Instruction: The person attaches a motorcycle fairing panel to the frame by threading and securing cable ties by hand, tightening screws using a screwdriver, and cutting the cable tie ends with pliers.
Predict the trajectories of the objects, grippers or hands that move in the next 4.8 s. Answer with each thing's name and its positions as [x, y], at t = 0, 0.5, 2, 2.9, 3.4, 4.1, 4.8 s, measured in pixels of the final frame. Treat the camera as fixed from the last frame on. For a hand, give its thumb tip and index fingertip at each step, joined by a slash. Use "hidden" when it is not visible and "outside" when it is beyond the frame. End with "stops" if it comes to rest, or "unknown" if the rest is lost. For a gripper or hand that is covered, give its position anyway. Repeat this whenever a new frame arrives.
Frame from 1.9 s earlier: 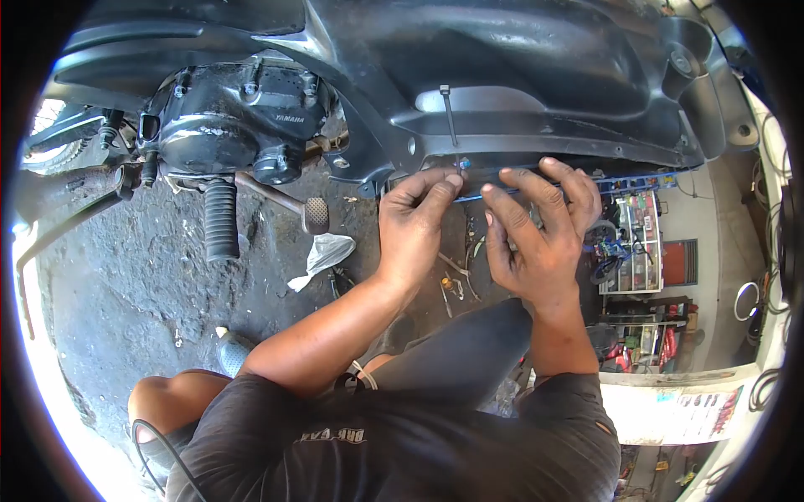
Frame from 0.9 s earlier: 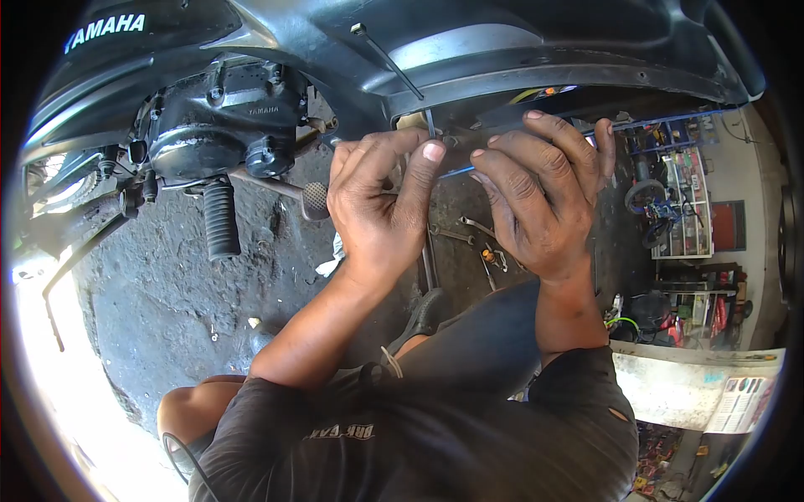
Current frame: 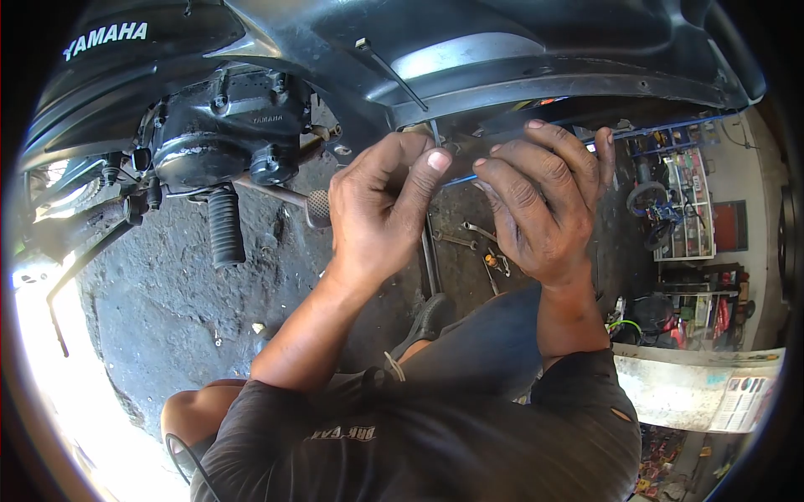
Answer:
blue fairing panel: [622, 133] [623, 134] [613, 131] [599, 128] [635, 121] [595, 127] [596, 114]
black cable tie: [412, 94] [412, 95] [408, 101] [412, 110] [457, 143] [403, 104] [416, 116]
left hand: [441, 154]/[427, 156] [439, 152]/[443, 160] [445, 145]/[447, 151] [433, 155]/[442, 156] [424, 156]/[442, 162] [429, 165]/[383, 145] [406, 130]/[399, 90]
right hand: [493, 179]/[486, 172] [496, 181]/[489, 175] [496, 185]/[486, 173] [501, 201]/[514, 195] [459, 193]/[465, 191] [447, 193]/[457, 201] [437, 156]/[455, 176]

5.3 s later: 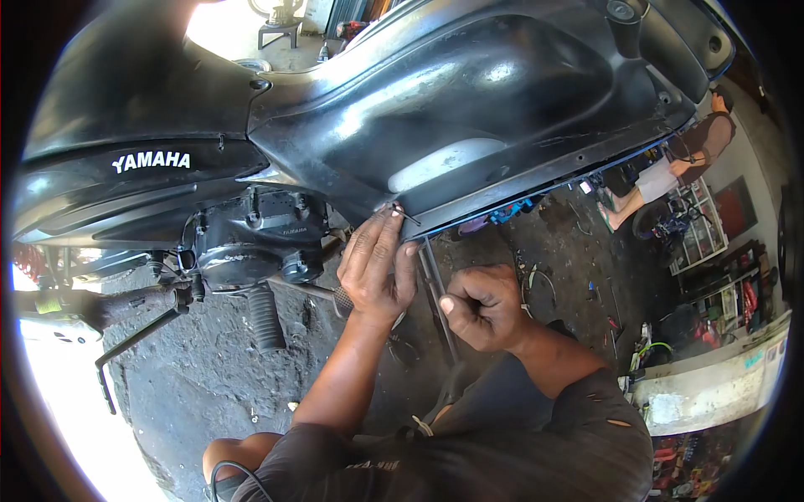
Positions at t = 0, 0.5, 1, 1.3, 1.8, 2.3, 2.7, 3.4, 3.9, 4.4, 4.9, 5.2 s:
blue fairing panel: [540, 188] [529, 182] [544, 183] [548, 179] [554, 178] [553, 183] [547, 176] [516, 190] stops
black cable tie: [412, 222] [411, 231] [411, 236] [410, 229] [411, 234] [394, 243] [400, 234] [384, 231] [408, 242] stops
left hand: [404, 237]/[394, 206] [408, 237]/[389, 199] [397, 218]/[401, 205] [404, 223]/[405, 210] [406, 236]/[404, 228] [390, 239]/[385, 227] [401, 225]/[368, 195] [367, 224]/[338, 214] outside/[285, 450] outside [355, 488]/[351, 415] [201, 104]/[193, 82]
right hand: [444, 302]/[463, 309] [451, 312]/[457, 309] [433, 278]/[436, 265] [424, 253]/[428, 247] [419, 251]/[420, 247] [418, 246]/[418, 231] [412, 260]/[424, 250] [414, 259]/[421, 241] [521, 252]/[539, 230] [551, 248]/[565, 226] [534, 253]/[539, 242] [503, 263]/[507, 256]

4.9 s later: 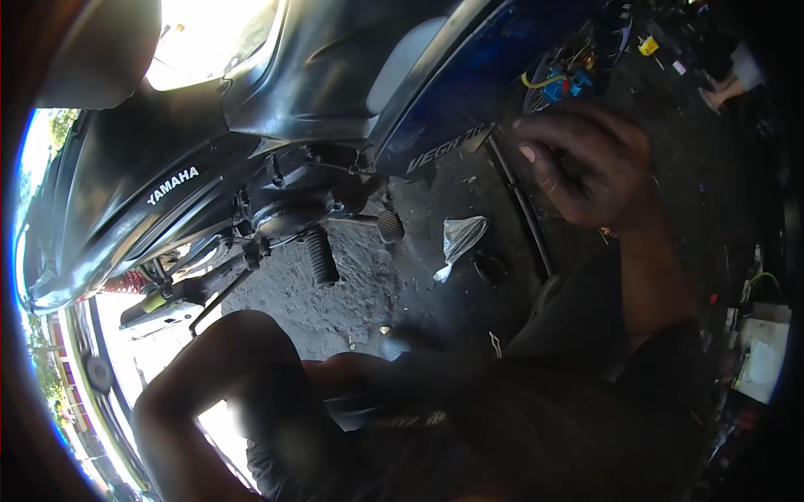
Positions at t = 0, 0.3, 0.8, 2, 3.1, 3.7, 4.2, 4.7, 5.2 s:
blue fairing panel: [484, 75] [484, 75] [484, 75] [553, 21] [351, 46] [419, 126] [433, 116] [452, 108] outside
left hand: [203, 386]/[189, 336] [148, 164]/[144, 150] [219, 185]/[208, 169] [424, 132]/[394, 70] [312, 142]/[312, 121] [375, 99]/[371, 85] [400, 92]/[391, 84] [428, 89]/[411, 87] [521, 112]/[496, 106]
right hand: [530, 147]/[524, 130] [510, 164]/[512, 155] [489, 158]/[487, 130] [501, 90]/[532, 31] [624, 193]/[622, 190] [616, 153]/[612, 149] [642, 153]/[643, 151] [615, 159]/[619, 161] [607, 163]/[606, 162]

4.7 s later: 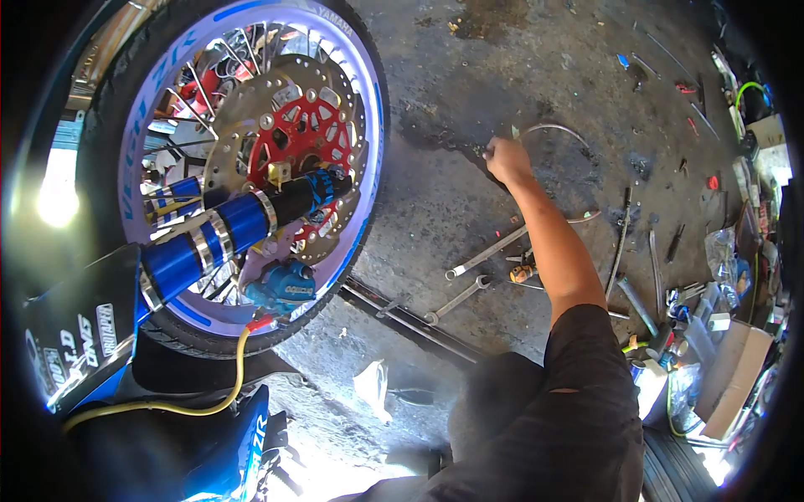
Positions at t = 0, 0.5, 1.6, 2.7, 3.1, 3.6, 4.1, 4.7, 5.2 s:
blue fairing panel: [226, 458] outside [194, 498] [194, 498] outside outside outside outside outside
small silver screw: [487, 153] hidden hidden outside hidden hidden outside outside hidden
left hand: [208, 493]/[204, 486] outside [263, 480]/[259, 498] outside outside outside/[215, 497] [242, 501]/[215, 487] [246, 497]/[235, 470] outside/[222, 474]
right hand: [484, 153]/[492, 150] [463, 205]/[461, 204] outside outside unknown

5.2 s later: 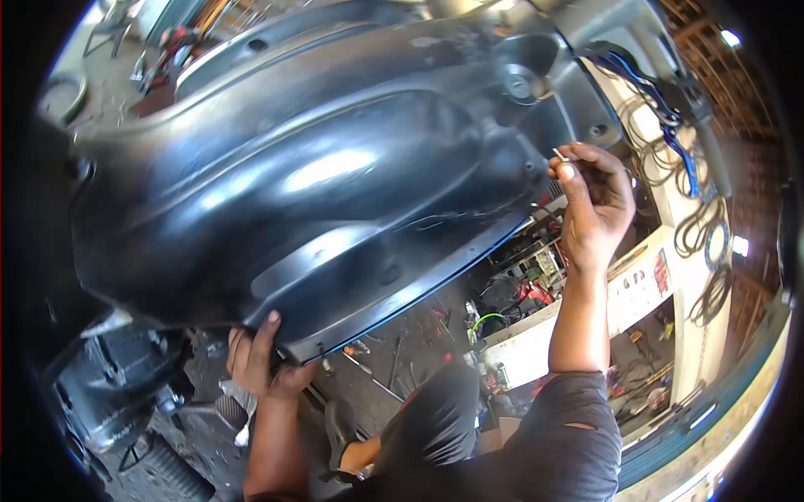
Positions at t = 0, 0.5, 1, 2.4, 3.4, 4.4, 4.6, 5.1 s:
blue fairing panel: [433, 289] [436, 275] [437, 276] [436, 272] [438, 270] [300, 278] [291, 275] [261, 212]
small silver screw: [559, 156] [588, 179] [531, 169] hidden [598, 134] hidden hidden hidden
yellow-handled screwdriver: [361, 365] [361, 365] [361, 365] [361, 365] [361, 365] [361, 365] [361, 365] [427, 328]
left hand: [326, 350]/[270, 313] [322, 353]/[263, 314] [326, 346]/[266, 312] [326, 341]/[269, 311] [327, 343]/[268, 310] [312, 324]/[270, 310] [300, 325]/[262, 312] [272, 336]/[239, 321]
right hand: [562, 168]/[573, 149] [597, 179]/[596, 163] [547, 170]/[544, 151] [613, 143]/[607, 121] [614, 144]/[609, 134] [580, 225]/[585, 220] [472, 288]/[475, 282] [361, 375]/[364, 367]

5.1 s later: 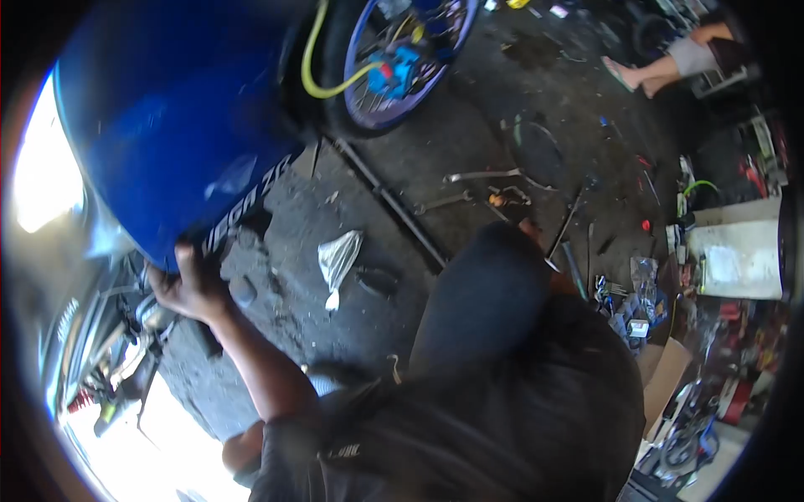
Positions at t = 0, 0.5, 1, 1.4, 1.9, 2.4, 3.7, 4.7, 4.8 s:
blue fairing panel: [176, 119] [277, 46] [263, 42] [251, 54] [240, 60] [235, 63] [234, 60] [184, 95] [175, 105]
left hand: [178, 237]/[168, 227] [198, 242]/[175, 220] [209, 227]/[179, 210] [206, 229]/[176, 211] [206, 229]/[174, 212] [205, 229]/[173, 211] [206, 230]/[174, 212] [193, 240]/[167, 224] [191, 240]/[165, 223]
right hand: [515, 234]/[522, 224] [658, 81]/[686, 46] unknown

